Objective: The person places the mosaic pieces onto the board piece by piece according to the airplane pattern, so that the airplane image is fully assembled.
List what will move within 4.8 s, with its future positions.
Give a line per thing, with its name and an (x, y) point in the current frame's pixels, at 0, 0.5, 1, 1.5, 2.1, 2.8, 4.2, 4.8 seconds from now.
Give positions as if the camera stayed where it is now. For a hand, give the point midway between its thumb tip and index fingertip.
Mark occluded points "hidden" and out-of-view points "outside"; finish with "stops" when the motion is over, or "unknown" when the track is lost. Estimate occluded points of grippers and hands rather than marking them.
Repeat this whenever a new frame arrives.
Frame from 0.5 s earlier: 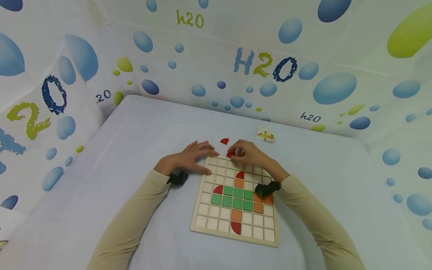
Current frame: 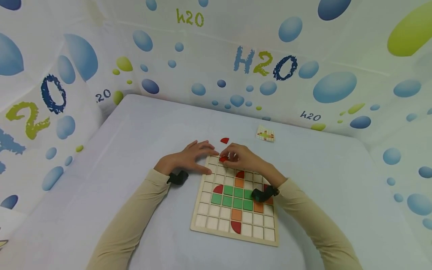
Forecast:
red quarter-circle mosaic piece: (223, 159) (215, 169) (210, 182) (207, 191) (205, 195) (207, 194) stops
right hand: (217, 160) (210, 171) (204, 184) (202, 194) (199, 197) (201, 196) (214, 179) (221, 164)

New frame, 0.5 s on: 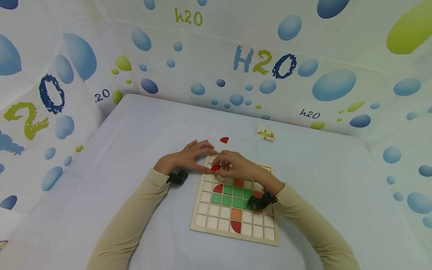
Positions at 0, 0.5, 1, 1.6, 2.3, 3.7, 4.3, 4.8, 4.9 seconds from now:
red quarter-circle mosaic piece: (215, 168) (210, 182) (208, 191) (205, 194) (207, 194) stops
right hand: (210, 170) (205, 184) (203, 193) (199, 197) (201, 195) (214, 178) (221, 163) (221, 149) (222, 146)

